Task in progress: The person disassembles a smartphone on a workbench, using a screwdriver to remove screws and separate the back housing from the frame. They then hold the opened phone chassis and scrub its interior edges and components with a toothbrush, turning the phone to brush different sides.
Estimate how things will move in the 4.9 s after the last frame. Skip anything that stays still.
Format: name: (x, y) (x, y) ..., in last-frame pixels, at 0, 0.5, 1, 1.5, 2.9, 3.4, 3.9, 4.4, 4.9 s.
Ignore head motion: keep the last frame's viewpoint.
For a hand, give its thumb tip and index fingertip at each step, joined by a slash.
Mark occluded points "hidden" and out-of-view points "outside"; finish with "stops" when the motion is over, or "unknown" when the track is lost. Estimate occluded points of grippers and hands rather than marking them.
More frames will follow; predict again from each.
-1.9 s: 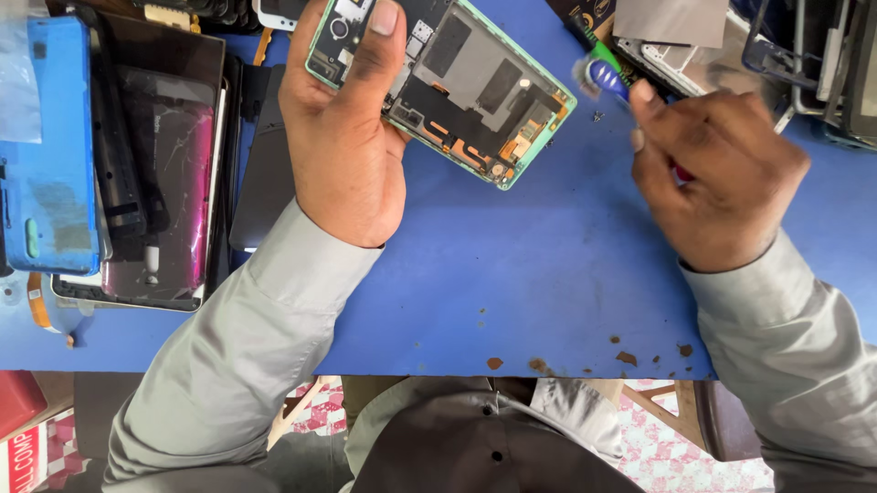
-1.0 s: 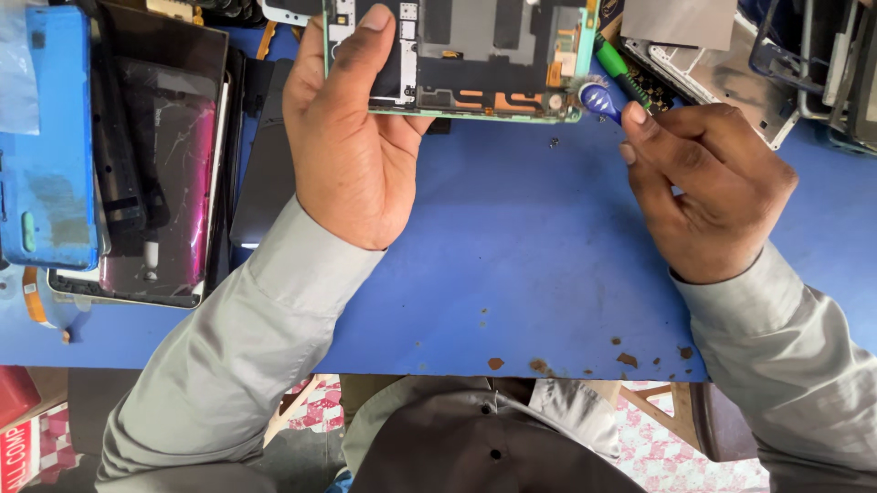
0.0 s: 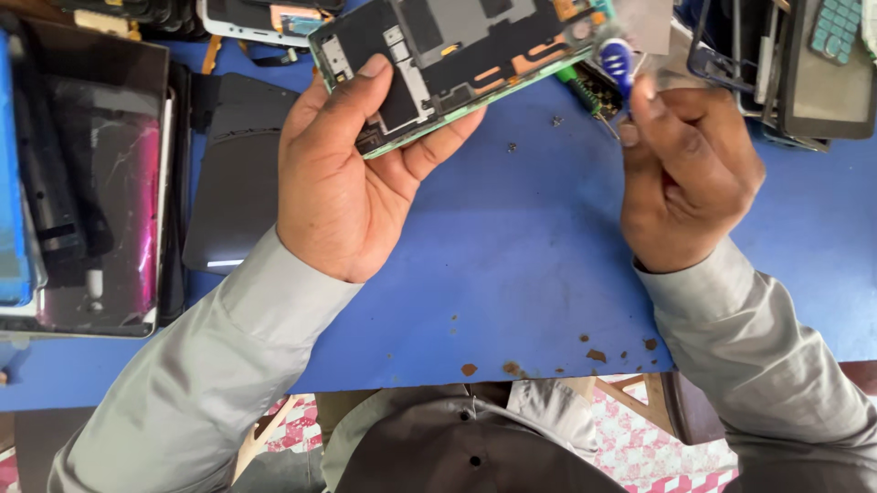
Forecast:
opened green smartphone chassis: (459, 52) (520, 62) (540, 80) (533, 67) (534, 81) (527, 70) (522, 70) stops
blue and red toothbrush: (628, 93) (628, 154) (554, 188) (606, 143) (546, 189) (620, 146) (581, 165) (653, 148) (569, 169)
left hand: (375, 67)/(410, 53) (393, 84)/(437, 64) (420, 95)/(459, 83) (416, 92)/(470, 76) (428, 91)/(463, 73) (420, 96)/(452, 68) (415, 90)/(454, 61) (401, 84)/(444, 67) (414, 85)/(443, 59)
right hand: (621, 120)/(617, 108) (628, 147)/(624, 145) (592, 176)/(580, 167) (595, 151)/(602, 139) (593, 179)/(584, 164) (609, 159)/(610, 130) (615, 158)/(615, 137) (638, 156)/(640, 136) (614, 164)/(608, 139)

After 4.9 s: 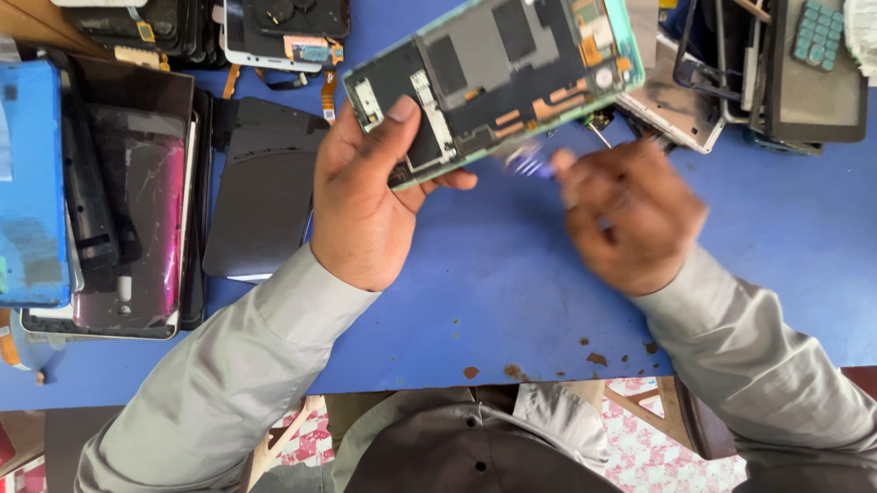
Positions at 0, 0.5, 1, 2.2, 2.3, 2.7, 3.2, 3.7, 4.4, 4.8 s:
opened green smartphone chassis: (496, 82) (498, 72) (474, 55) (588, 137) (590, 137) (577, 117) (581, 126) (580, 139) (504, 94) (494, 79)
blue and red toothbrush: (554, 173) (576, 157) (676, 75) (611, 181) (646, 156) (614, 163) (553, 220) (628, 155) (639, 111) (635, 115)
left hand: (401, 99)/(429, 75) (409, 106)/(419, 61) (403, 110)/(405, 67) (491, 204)/(524, 131) (496, 212)/(535, 133) (494, 191)/(527, 129) (488, 188)/(527, 138) (509, 192)/(526, 143) (439, 146)/(445, 103) (420, 119)/(426, 78)
right hand: (597, 167)/(587, 142) (598, 165)/(594, 138) (655, 106)/(665, 71) (617, 185)/(627, 162) (631, 178)/(647, 145) (614, 174)/(631, 151) (581, 201)/(581, 192) (628, 166)/(641, 159) (629, 139)/(652, 89) (620, 143)/(633, 95)

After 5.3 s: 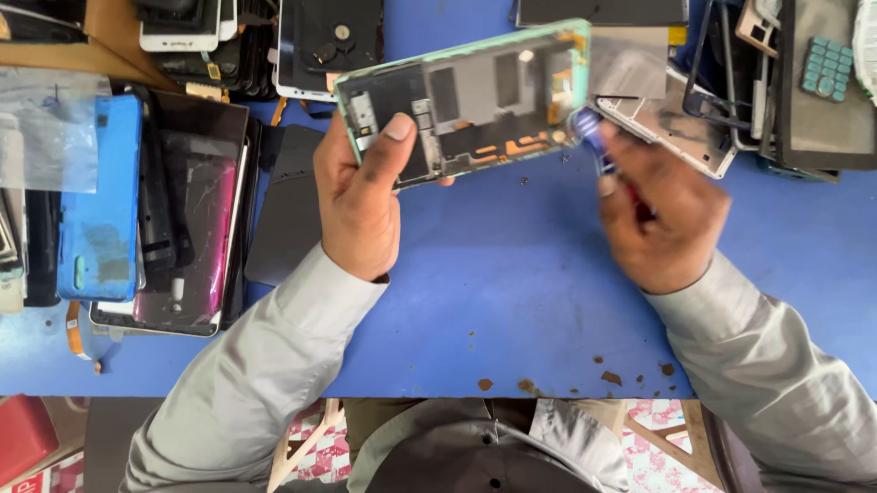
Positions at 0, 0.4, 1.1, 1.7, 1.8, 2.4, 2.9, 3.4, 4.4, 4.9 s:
opened green smartphone chassis: (466, 107) (481, 124) (497, 188) (495, 192) (486, 189) (464, 137) (487, 115) (498, 94) (518, 109) (531, 124)
blue and red toothbrush: (604, 159) (629, 171) (585, 289) (639, 227) (592, 272) (608, 183) (617, 151) (616, 154) (601, 169) (571, 200)
left hand: (402, 129)/(419, 111) (401, 117)/(419, 100) (428, 127)/(455, 90) (429, 128)/(456, 94) (427, 125)/(451, 91) (391, 116)/(387, 95) (420, 115)/(420, 100) (436, 127)/(430, 83) (472, 161)/(478, 122) (484, 170)/(488, 139)
right hand: (613, 168)/(616, 128) (625, 182)/(627, 165) (601, 272)/(594, 246) (621, 237)/(610, 212) (599, 258)/(591, 236) (605, 186)/(600, 160) (613, 164)/(612, 145) (608, 162)/(615, 145) (581, 184)/(588, 160) (573, 198)/(584, 175)

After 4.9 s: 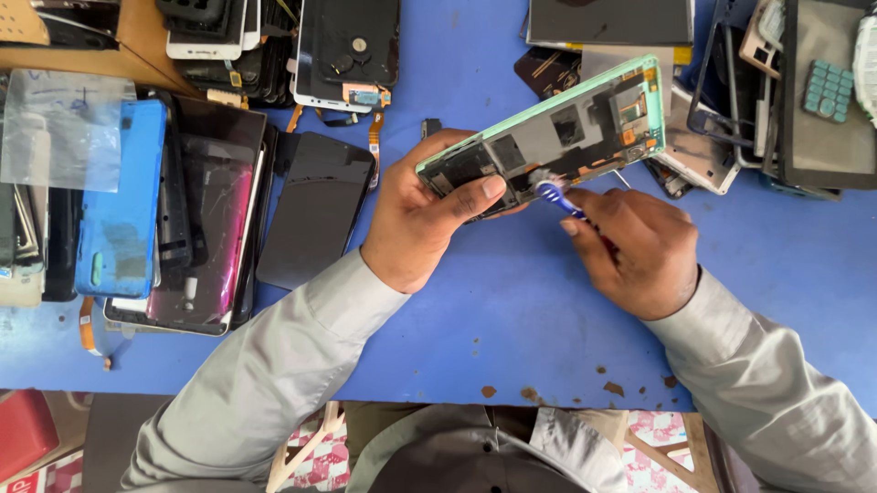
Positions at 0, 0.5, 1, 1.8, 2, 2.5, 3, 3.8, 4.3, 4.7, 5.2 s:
opened green smartphone chassis: (543, 140) (537, 151) (525, 154) (521, 154) (519, 152) (500, 139) (524, 166) (580, 191) (570, 177) (555, 189) (564, 184)
blue and red toothbrush: (578, 214) (616, 187) (570, 211) (582, 196) (572, 205) (594, 184) (629, 174) (585, 242) (635, 199) (650, 169) (608, 220)
left hand: (496, 183)/(500, 153) (493, 175)/(501, 163) (498, 180)/(500, 164) (493, 176)/(494, 160) (490, 174)/(493, 157) (468, 152)/(470, 134) (499, 192)/(494, 177) (523, 220)/(551, 196) (526, 220)/(538, 186) stops
right hand: (581, 211)/(592, 189) (590, 205)/(604, 194) (577, 210)/(584, 197) (577, 206)/(584, 199) (579, 207)/(585, 200) (591, 193)/(598, 190) (615, 179)/(627, 190) (585, 236)/(601, 231) (599, 216)/(608, 209) (625, 195)/(618, 201) (601, 212)/(611, 209)

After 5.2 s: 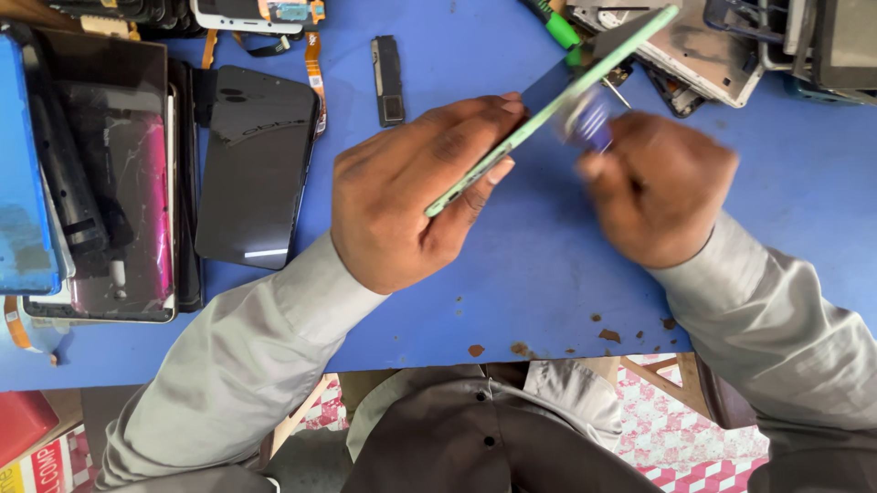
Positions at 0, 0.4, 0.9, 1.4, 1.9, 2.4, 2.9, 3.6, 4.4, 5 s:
opened green smartphone chassis: (548, 103) (535, 97) (477, 69) (454, 58) (483, 86) (449, 45) (451, 40) (521, 11) (520, 22) (496, 48)
blue and red toothbrush: (603, 145) (630, 107) (635, 73) (633, 77) (638, 79) (599, 96) (611, 97) (587, 133) (577, 146) (633, 82)
left hand: (506, 154)/(509, 114) (499, 145)/(495, 109) (441, 113)/(437, 82) (418, 93)/(416, 67) (436, 92)/(436, 81) (396, 46)/(405, 56) (379, 49)/(398, 44) (461, 111)/(460, 47) (458, 111)/(457, 61) (450, 110)/(440, 74)
right hand: (595, 136)/(607, 131) (633, 98)/(619, 97) (617, 85)/(615, 99) (618, 90)/(618, 98) (615, 89)/(621, 95) (580, 100)/(586, 105) (596, 111)/(597, 105) (576, 137)/(587, 117) (583, 140)/(602, 124) (599, 107)/(609, 84)

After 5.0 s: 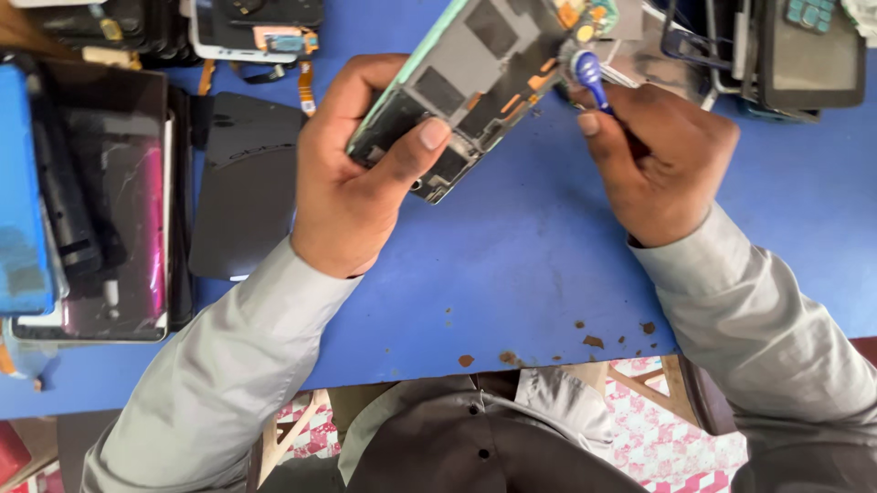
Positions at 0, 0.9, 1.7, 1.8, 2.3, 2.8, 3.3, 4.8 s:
opened green smartphone chassis: (480, 75) (477, 75) (494, 86) (498, 87) (495, 89) (491, 91) (488, 99) (498, 82)
blue and red toothbrush: (603, 104) (602, 103) (565, 138) (531, 171) (584, 116) (554, 141) (538, 159) (534, 163)
left hand: (440, 130)/(430, 98) (437, 131)/(419, 108) (450, 142)/(435, 118) (455, 143)/(443, 119) (460, 144)/(449, 118) (455, 149)/(437, 121) (452, 151)/(433, 126) (455, 140)/(449, 105)
right hand: (574, 126)/(581, 106) (562, 130)/(574, 106) (550, 152)/(551, 135) (530, 169)/(536, 149) (555, 145)/(564, 133) (541, 157)/(555, 138) (536, 167)/(544, 137) (536, 168)/(543, 140)

